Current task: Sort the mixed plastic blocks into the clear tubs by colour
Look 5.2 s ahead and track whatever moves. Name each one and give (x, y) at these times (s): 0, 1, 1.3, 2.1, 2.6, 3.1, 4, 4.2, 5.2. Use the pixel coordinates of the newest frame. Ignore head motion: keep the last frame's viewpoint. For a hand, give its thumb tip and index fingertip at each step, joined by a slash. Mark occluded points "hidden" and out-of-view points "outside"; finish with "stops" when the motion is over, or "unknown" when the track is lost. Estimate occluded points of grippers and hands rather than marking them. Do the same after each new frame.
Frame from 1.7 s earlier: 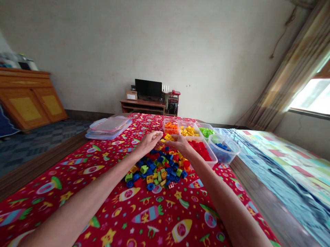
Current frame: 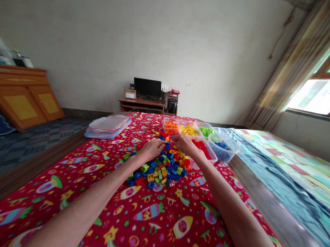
left hand: (164, 144)/(166, 145) (163, 143)/(164, 148) (163, 143)/(164, 148) (165, 148)/(168, 147) (161, 148)/(162, 149) (168, 144)/(169, 138) (171, 145)/(172, 135) (172, 145)/(173, 133) (175, 156)/(179, 150)
right hand: (176, 143)/(174, 144) (174, 146)/(175, 145) (180, 142)/(181, 146) (185, 140)/(185, 145) (179, 151)/(175, 151) (177, 145)/(174, 144) (173, 142)/(172, 142) (168, 145)/(167, 144) (190, 132)/(187, 133)

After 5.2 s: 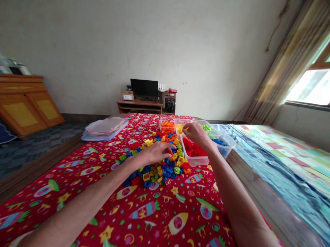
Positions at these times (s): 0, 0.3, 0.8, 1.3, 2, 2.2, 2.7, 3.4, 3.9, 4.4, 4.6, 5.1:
left hand: (171, 155)/(175, 149) (168, 139)/(166, 131) (145, 152)/(149, 150) (147, 149)/(150, 148) (147, 151)/(150, 153) (151, 142)/(153, 144) (162, 138)/(158, 140) (146, 146)/(147, 147) (141, 151)/(145, 146) (153, 147)/(154, 139) (147, 151)/(150, 151) (148, 155)/(149, 152)
right hand: (184, 130)/(183, 131) (166, 140)/(162, 139) (169, 138)/(169, 140) (167, 140)/(169, 141) (167, 141)/(168, 143) (166, 141)/(166, 140) (161, 144)/(160, 141) (190, 130)/(189, 127) (165, 143)/(164, 147) (152, 150)/(152, 151) (159, 148)/(158, 150) (159, 151)/(153, 146)

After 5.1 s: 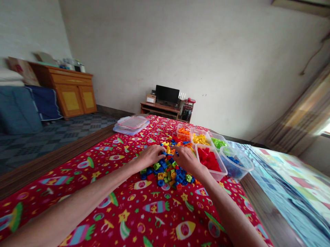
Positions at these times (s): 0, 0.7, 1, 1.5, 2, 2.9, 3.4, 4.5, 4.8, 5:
handful of blue blocks: (176, 153) (177, 151) (185, 145) (180, 150) (188, 146) hidden hidden hidden hidden hidden
left hand: (165, 156)/(166, 153) (173, 148)/(174, 147) (173, 163)/(174, 158) (173, 148)/(173, 143) (173, 151)/(176, 140) (186, 193)/(193, 189) (171, 162)/(173, 157) (166, 157)/(169, 157) (168, 165)/(172, 164) (166, 159)/(166, 160)
right hand: (176, 155)/(171, 149) (174, 143)/(171, 148) (183, 137)/(182, 142) (179, 141)/(176, 146) (184, 138)/(184, 144) (217, 135)/(214, 136) (197, 141)/(195, 145) (180, 162)/(177, 163) (180, 160)/(177, 163) (179, 161)/(174, 162)

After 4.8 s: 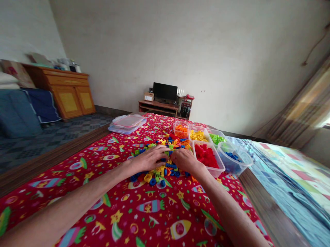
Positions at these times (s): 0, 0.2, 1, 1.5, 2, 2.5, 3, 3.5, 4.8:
long yellow block: hidden hidden hidden hidden (167, 156) (173, 148) (171, 145) (168, 141) (178, 139)
left hand: (164, 164)/(168, 162) (162, 157)/(162, 158) (162, 156)/(162, 158) (162, 156)/(163, 159) (162, 157)/(163, 158) (162, 156)/(163, 158) (163, 149)/(166, 151) (166, 145)/(166, 145) (160, 150)/(159, 149)
right hand: (176, 158)/(173, 161) (175, 159)/(170, 160) (172, 160)/(165, 160) (174, 160)/(169, 162) (169, 157)/(167, 155) (174, 146)/(174, 150) (174, 140)/(175, 145) (172, 141)/(173, 139) (184, 139)/(188, 148)

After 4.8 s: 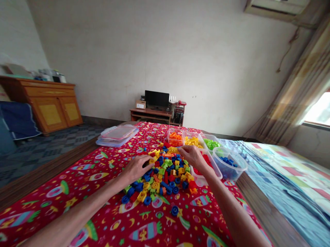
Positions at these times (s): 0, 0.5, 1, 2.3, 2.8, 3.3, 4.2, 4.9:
long yellow block: (173, 150) (182, 144) hidden hidden hidden hidden hidden hidden
yellow block: hidden hidden hidden (178, 149) (180, 148) (177, 149) (172, 153) (166, 160)
left hand: (154, 163)/(154, 161) (154, 163)/(154, 162) (154, 163)/(154, 162) (149, 156)/(147, 158) (163, 174)/(166, 173) (163, 179)/(158, 175) (161, 170)/(160, 171) (160, 157)/(160, 162)
right hand: (179, 149)/(183, 158) (187, 144)/(190, 153) (199, 133)/(199, 139) (176, 151)/(177, 154) (178, 148)/(180, 153) (174, 150)/(177, 154) (168, 154)/(171, 158) (165, 163)/(165, 161)

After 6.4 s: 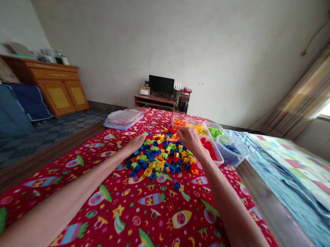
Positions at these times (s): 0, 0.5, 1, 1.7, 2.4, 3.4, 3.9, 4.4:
left hand: (147, 135)/(149, 136) (156, 132)/(163, 133) (151, 144)/(153, 141) (151, 144)/(155, 141) (159, 142)/(161, 139) (162, 148)/(165, 144) (146, 133)/(149, 135) (142, 135)/(148, 138)
right hand: (179, 131)/(179, 137) (179, 136)/(179, 142) (179, 138)/(178, 143) (170, 145)/(170, 150) (165, 137)/(162, 144) (227, 131)/(225, 133) (157, 151)/(154, 147) (141, 172)/(142, 166)

